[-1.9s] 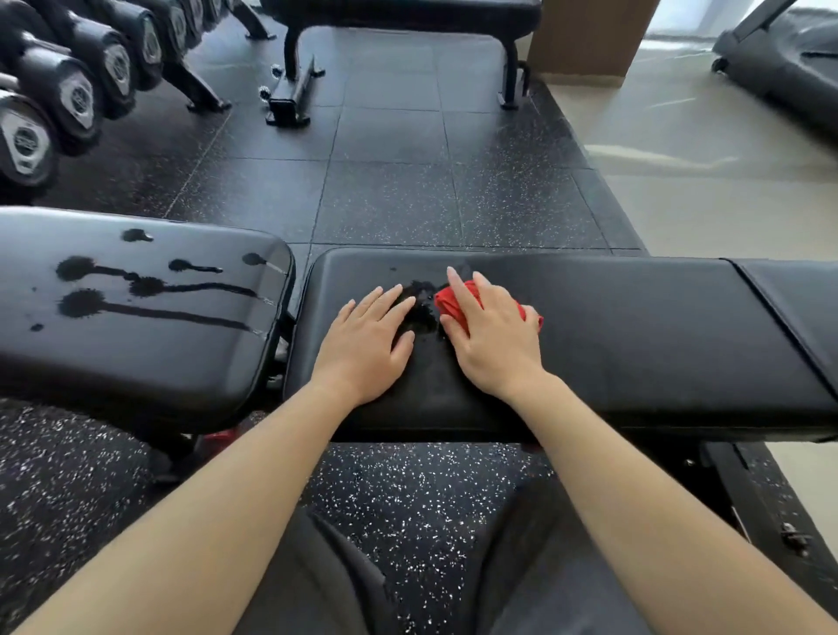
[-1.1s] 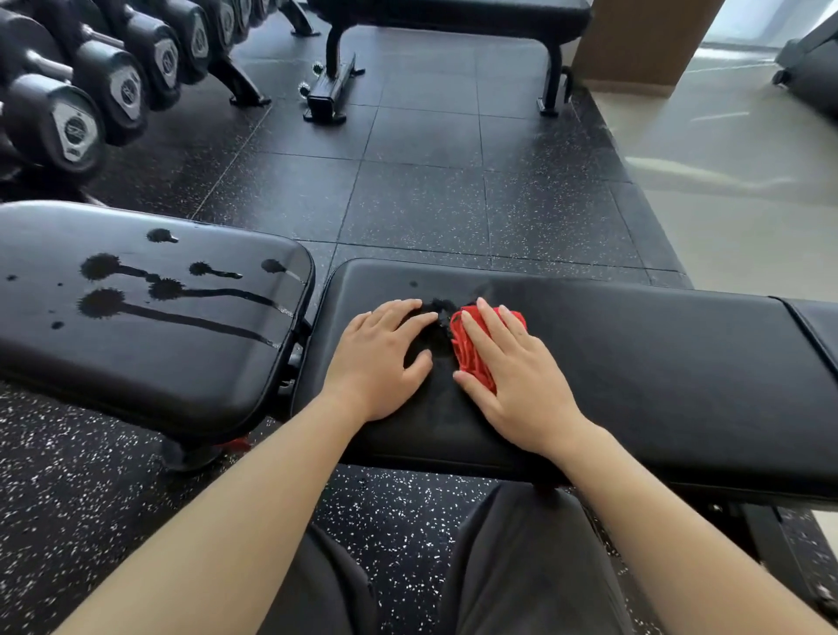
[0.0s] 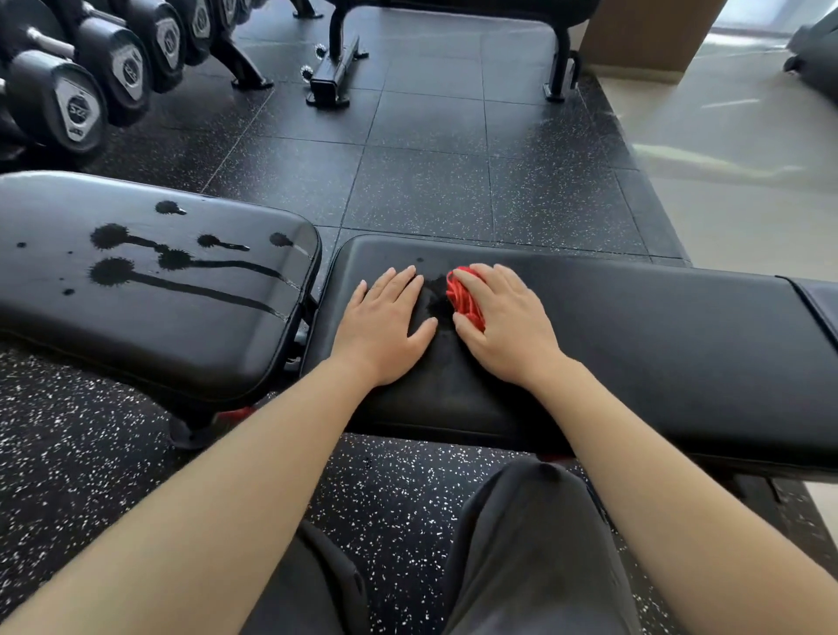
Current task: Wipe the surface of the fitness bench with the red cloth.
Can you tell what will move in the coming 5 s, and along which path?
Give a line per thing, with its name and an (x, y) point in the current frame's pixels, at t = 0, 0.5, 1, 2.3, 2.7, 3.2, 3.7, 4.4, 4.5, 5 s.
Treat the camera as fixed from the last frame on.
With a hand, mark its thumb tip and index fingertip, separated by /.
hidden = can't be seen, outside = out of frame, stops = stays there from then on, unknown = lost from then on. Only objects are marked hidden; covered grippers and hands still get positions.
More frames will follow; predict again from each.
red cloth: (469, 296) (437, 270) (426, 261) (434, 288) (455, 353) (415, 325) (385, 308) (359, 282) (357, 251) (342, 290)
left hand: (432, 314)/(418, 268) (403, 318)/(398, 274) (397, 311)/(379, 266) (396, 312)/(378, 267) (392, 316)/(378, 272) (353, 308)/(351, 264) (315, 295)/(312, 253) (308, 287)/(304, 239) (306, 287)/(303, 240) (297, 283)/(297, 235)
right hand: (457, 313)/(457, 274) (424, 283)/(430, 246) (412, 271)/(420, 235) (421, 296)/(426, 258) (440, 372)/(440, 327) (393, 339)/(398, 301) (366, 329)/(371, 290) (346, 289)/(354, 258) (344, 260)/(352, 233) (325, 301)/(331, 271)

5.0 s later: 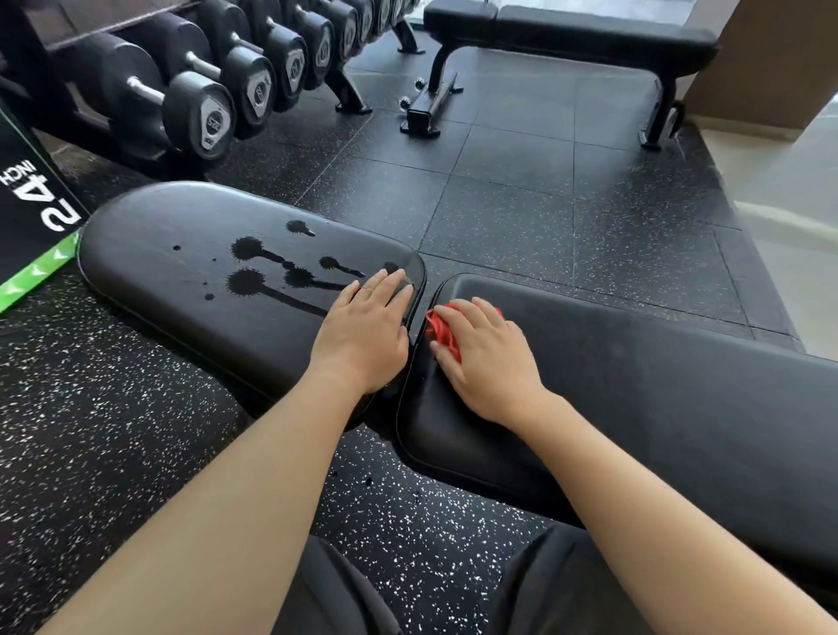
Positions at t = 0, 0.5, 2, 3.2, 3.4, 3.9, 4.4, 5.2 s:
red cloth: (448, 330) (454, 345) (455, 394) (428, 427) (509, 454) (547, 441) (530, 404) (512, 343)
left hand: (405, 316)/(411, 269) (403, 316)/(410, 271) (401, 324)/(414, 282) (387, 322)/(408, 278) (389, 324)/(406, 281) (389, 321)/(406, 282) (416, 350)/(422, 310) (408, 346)/(422, 307)
right hand: (433, 339)/(437, 308) (441, 361)/(441, 325) (437, 414)/(438, 373) (407, 451)/(423, 399) (490, 476)/(504, 423) (529, 449)/(535, 413) (516, 406)/(529, 363) (498, 346)/(506, 313)

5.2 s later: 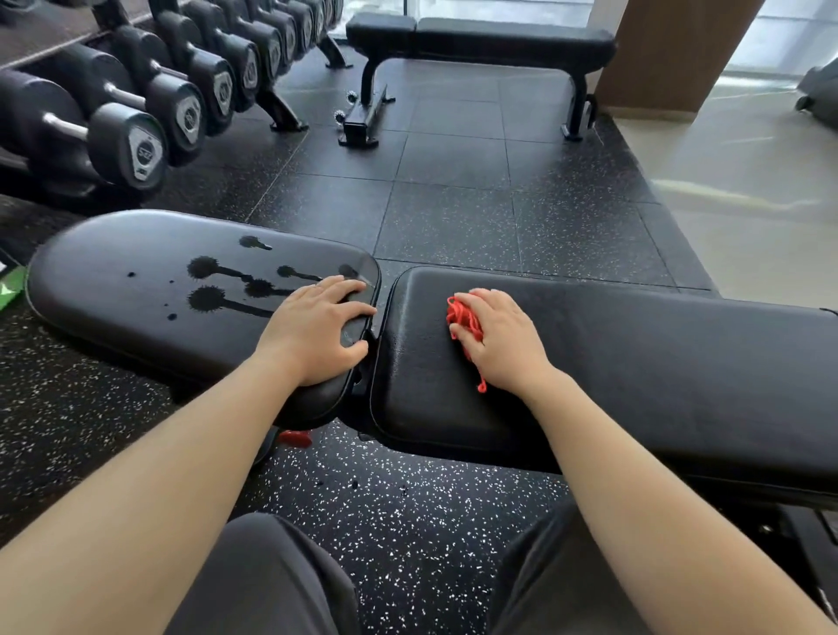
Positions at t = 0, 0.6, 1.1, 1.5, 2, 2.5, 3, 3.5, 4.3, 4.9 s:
red cloth: (466, 322) (380, 356) (390, 326) (325, 293) (336, 250) (333, 262) (332, 288) (307, 253) (302, 240) (310, 345)
left hand: (371, 338)/(380, 301) (295, 306)/(292, 260) (297, 303)/(294, 256) (297, 301)/(280, 246) (299, 301)/(283, 246) (290, 294)/(282, 247) (284, 293)/(281, 250) (275, 288)/(262, 243) (271, 284)/(258, 241) (267, 285)/(259, 246)
right hand: (454, 326)/(457, 296) (366, 352)/(374, 323) (380, 336)/(383, 303) (308, 303)/(324, 269) (326, 254)/(341, 234) (324, 268)/(338, 240) (319, 292)/(336, 262) (299, 260)/(311, 231) (295, 248)/(302, 221) (293, 359)/(307, 317)

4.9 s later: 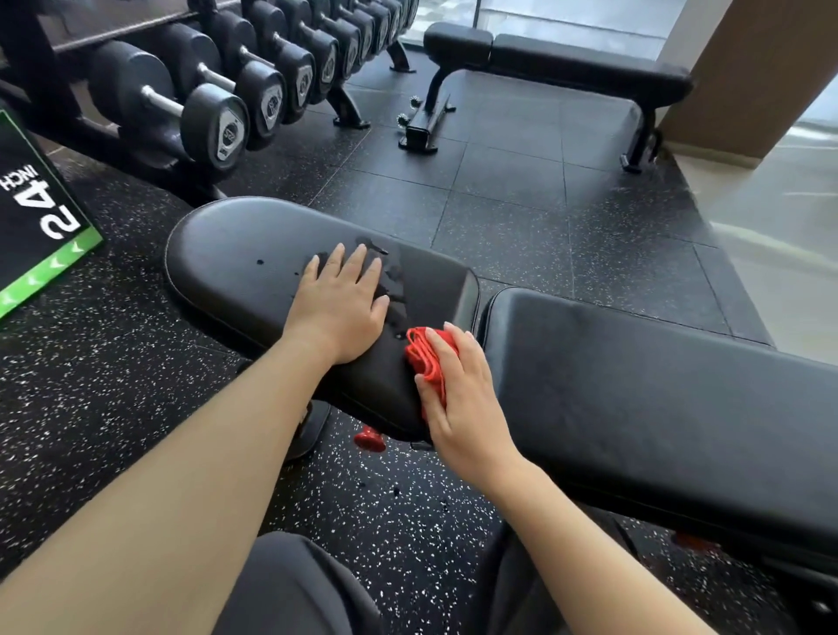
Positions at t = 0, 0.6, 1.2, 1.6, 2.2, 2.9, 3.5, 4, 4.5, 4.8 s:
red cloth: (429, 359) (418, 343) (396, 292) (392, 241) (395, 255) (399, 302) (381, 281) (353, 217) (404, 334) (383, 281)
left hand: (383, 290)/(375, 249) (361, 292)/(365, 250) (353, 282)/(355, 241) (351, 282)/(354, 243) (351, 282)/(354, 242) (340, 272)/(332, 230) (329, 269)/(324, 229) stops
right hand: (418, 372)/(424, 329) (409, 352)/(413, 317) (388, 302)/(396, 266) (387, 249)/(394, 227) (391, 262)/(397, 243) (386, 319)/(397, 279) (377, 295)/(379, 256) (345, 219)/(355, 214) (403, 353)/(400, 313) (379, 288)/(385, 263)

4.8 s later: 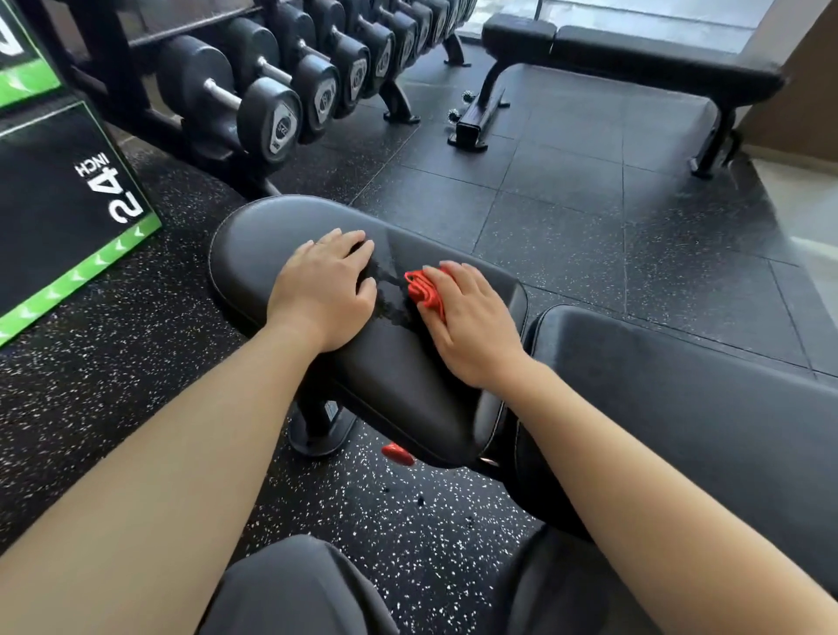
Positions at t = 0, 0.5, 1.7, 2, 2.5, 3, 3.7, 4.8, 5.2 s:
red cloth: (426, 291) (422, 372) (374, 227) (376, 258) (383, 300) (385, 308) (360, 221) (361, 301) (401, 416)
left hand: (368, 271)/(368, 230) (355, 284)/(360, 242) (336, 275)/(335, 233) (336, 275)/(335, 234) (332, 274)/(334, 233) (336, 266)/(323, 226) (331, 272)/(316, 220) (313, 261)/(300, 214) (315, 267)/(300, 221)
right hand: (421, 299)/(429, 270) (420, 400)/(415, 346) (369, 234)/(377, 207) (376, 273)/(379, 238) (378, 314)/(382, 278) (378, 320)/(381, 279) (356, 227)/(362, 203) (359, 321)/(358, 280) (405, 451)/(389, 385)

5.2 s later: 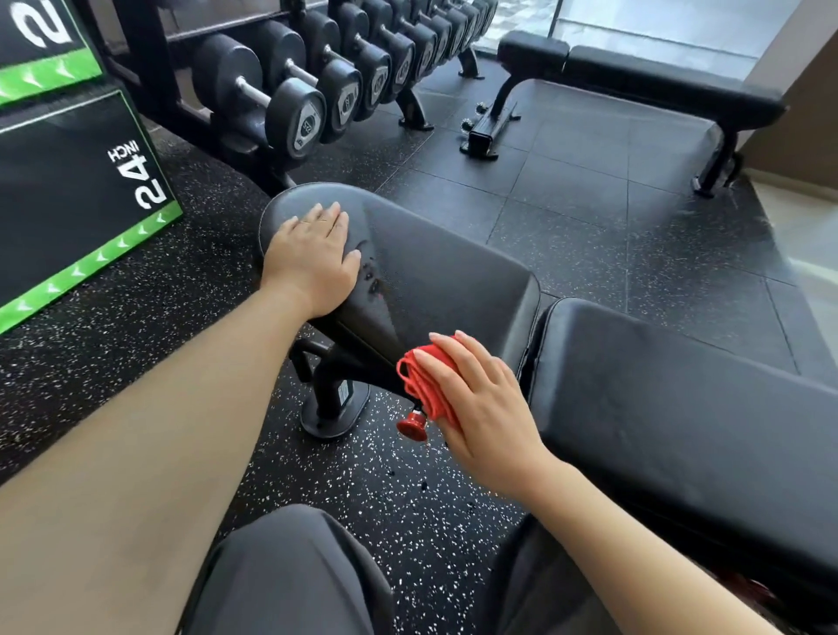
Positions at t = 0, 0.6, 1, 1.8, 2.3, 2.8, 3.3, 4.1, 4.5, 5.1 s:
red cloth: (428, 378) (418, 343) (360, 250) (357, 222) (355, 211) (345, 198) (371, 328) (367, 285) (344, 218) (338, 178)
left hand: (352, 246)/(339, 205) (345, 238)/(336, 206) (304, 224)/(298, 192) (312, 233)/(307, 203) (313, 226)/(308, 192) (306, 229)/(306, 196) (305, 227)/(305, 195) (303, 228)/(307, 196) (302, 225)/(300, 191) (290, 207)/(305, 186)
right hand: (431, 409)/(418, 351) (417, 360)/(411, 315) (357, 257)/(363, 227) (351, 227)/(357, 203) (351, 216)/(352, 193) (342, 205)/(344, 177) (374, 355)/(364, 304) (368, 302)/(360, 261) (343, 229)/(345, 198) (331, 177)/(346, 165)

